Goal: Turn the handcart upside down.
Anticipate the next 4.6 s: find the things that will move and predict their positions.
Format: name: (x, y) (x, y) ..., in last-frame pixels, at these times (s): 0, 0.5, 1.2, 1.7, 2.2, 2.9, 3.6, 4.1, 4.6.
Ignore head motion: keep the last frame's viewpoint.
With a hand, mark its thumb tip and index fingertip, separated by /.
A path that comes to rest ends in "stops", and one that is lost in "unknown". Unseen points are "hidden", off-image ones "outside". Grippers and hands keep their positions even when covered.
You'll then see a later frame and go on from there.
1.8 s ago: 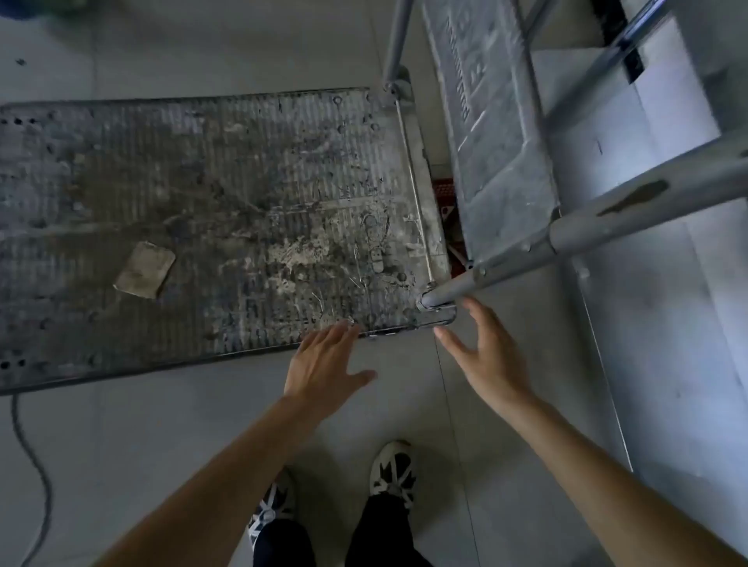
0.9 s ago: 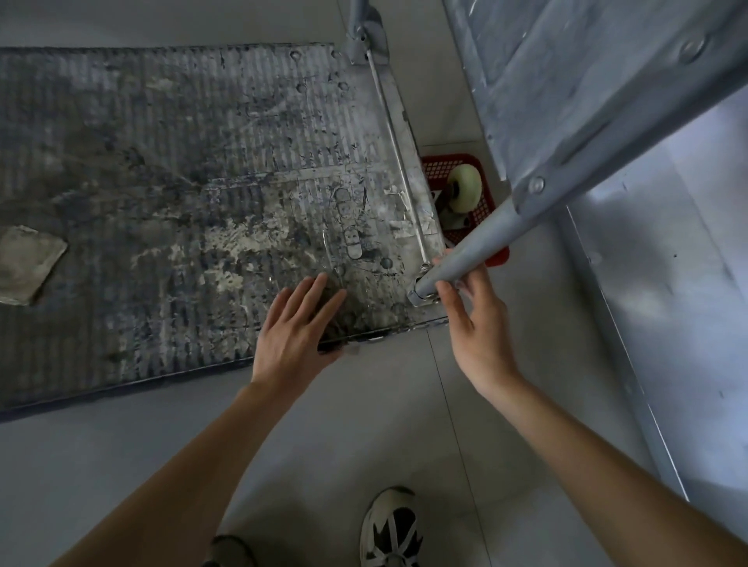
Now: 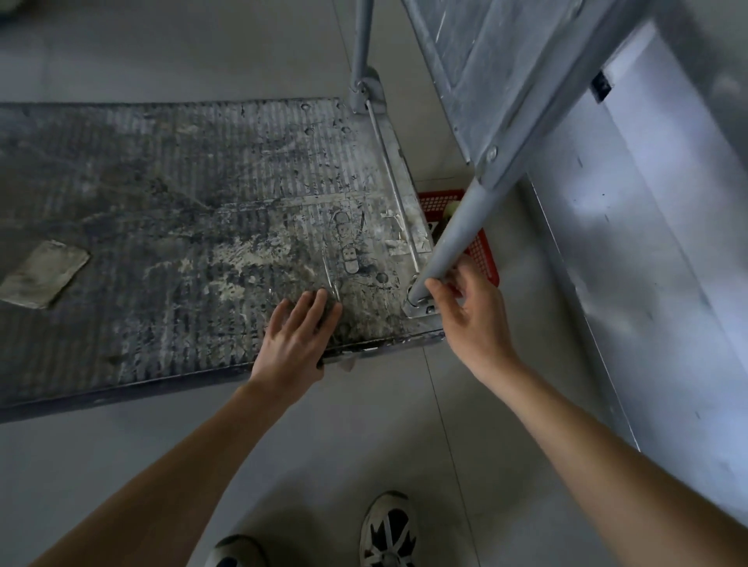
platform handcart: (228, 246) (167, 165) (89, 53) outside outside outside outside outside outside
left hand: (303, 387)/(325, 316) (278, 319)/(306, 237) (260, 99)/(237, 59) outside outside outside outside outside outside
right hand: (433, 279)/(436, 271) (422, 102)/(422, 103) outside outside outside outside outside outside outside

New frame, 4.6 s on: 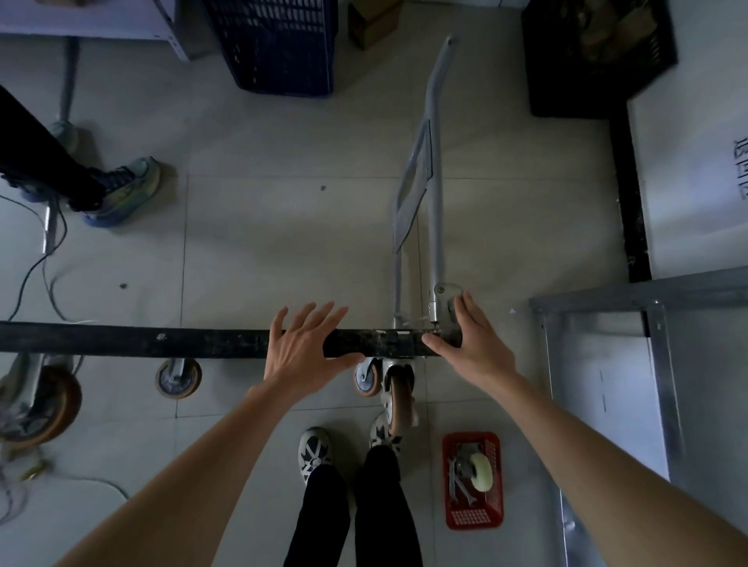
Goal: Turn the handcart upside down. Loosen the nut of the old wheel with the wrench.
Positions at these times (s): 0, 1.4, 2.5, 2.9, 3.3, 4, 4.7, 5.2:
platform handcart: (228, 344) (236, 344) (298, 406) (414, 444) stops
left hand: (363, 350)/(344, 301) (364, 356)/(350, 306) (418, 404)/(408, 357) (512, 449)/(522, 413) (489, 447)/(498, 417) (464, 491)/(476, 464) (449, 478)/(459, 452) (450, 475)/(460, 449)
right hand: (424, 334)/(457, 294) (424, 334)/(458, 295) (433, 397)/(474, 356) (515, 445)/(549, 420) (508, 463)/(528, 446) (476, 510)/(482, 503) (450, 481)/(454, 478) (458, 486)/(457, 490)

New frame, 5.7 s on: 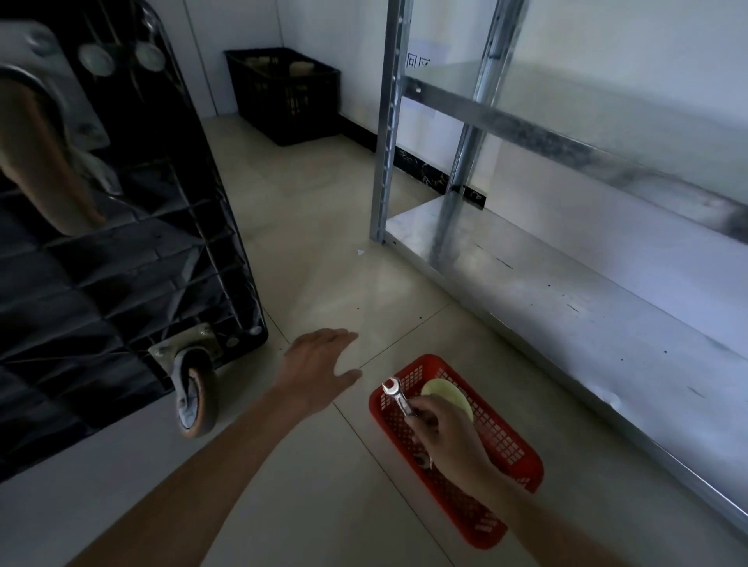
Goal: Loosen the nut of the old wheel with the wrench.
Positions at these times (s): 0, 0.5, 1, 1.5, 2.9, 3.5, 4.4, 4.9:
platform handcart: (105, 257) (105, 257) (105, 257) outside outside outside outside outside
silver open-end wrench: (409, 414) (330, 174) outside (130, 66) outside (110, 78) (109, 60) (111, 81)
left hand: (362, 363)/(357, 321) (256, 110)/(234, 33) outside outside outside outside stops
right hand: (409, 417)/(405, 411) (324, 171)/(315, 164) (105, 15)/(91, 9) (128, 74)/(114, 66) outside (107, 84)/(108, 94) (110, 66)/(109, 68) (107, 83)/(115, 103)

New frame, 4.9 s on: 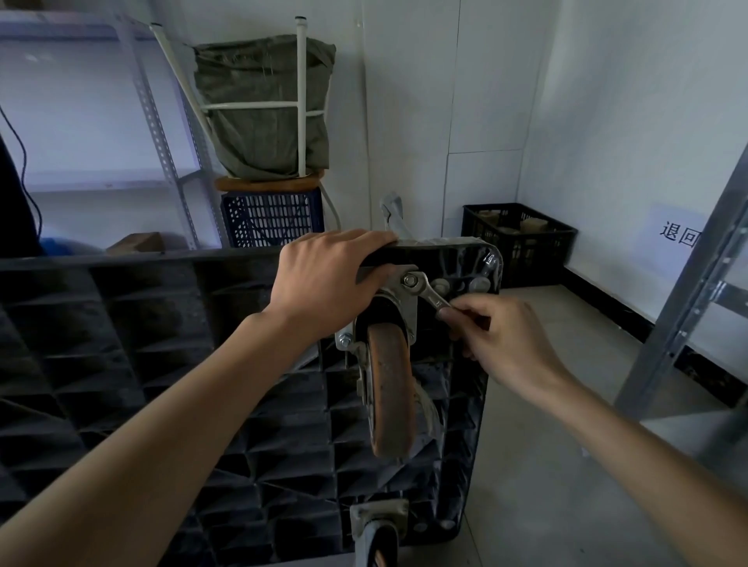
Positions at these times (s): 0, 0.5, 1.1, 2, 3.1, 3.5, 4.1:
silver open-end wrench: (446, 309) (454, 254) (449, 303) (447, 309) (449, 307) (454, 276) (454, 271)
right hand: (441, 308)/(439, 321) (441, 250)/(440, 237) (450, 307)/(448, 305) (441, 307)/(441, 311) (449, 305)/(449, 305) (454, 269)/(457, 262) (454, 269)/(455, 264)

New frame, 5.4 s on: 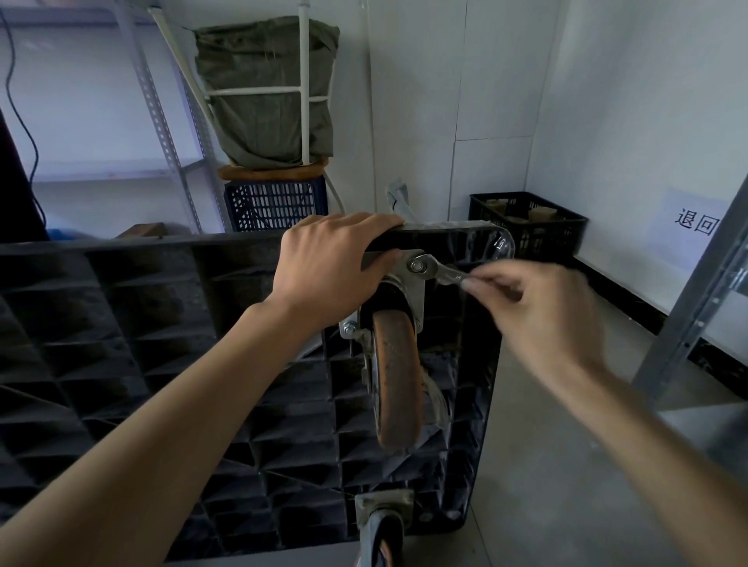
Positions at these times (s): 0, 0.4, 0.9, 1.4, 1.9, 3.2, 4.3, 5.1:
silver open-end wrench: (462, 278) (464, 254) (450, 296) (452, 287) (453, 239) (451, 294) (461, 278) (496, 255)
right hand: (462, 279)/(465, 275) (467, 252)/(470, 251) (450, 298)/(447, 298) (454, 288)/(455, 287) (448, 229)/(453, 229) (449, 294)/(448, 296) (456, 280)/(459, 278) (488, 257)/(489, 255)

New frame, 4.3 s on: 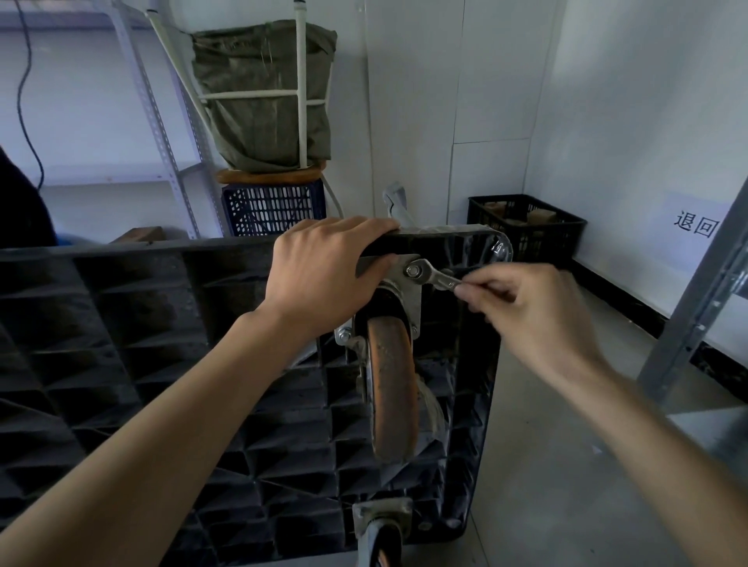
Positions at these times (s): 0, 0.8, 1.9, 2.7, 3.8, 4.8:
platform handcart: (251, 403) (256, 402) (280, 397) (280, 397) (280, 397) (266, 404)
silver open-end wrench: (457, 285) (492, 262) (682, 488) outside outside hidden
left hand: (391, 251)/(390, 217) (392, 253)/(390, 218) (580, 461)/(559, 399) outside/(480, 563) (676, 373)/(648, 295) (391, 258)/(396, 219)
right hand: (453, 285)/(456, 283) (485, 261)/(486, 259) (634, 463)/(647, 472) outside (668, 358)/(673, 308) (410, 274)/(422, 263)

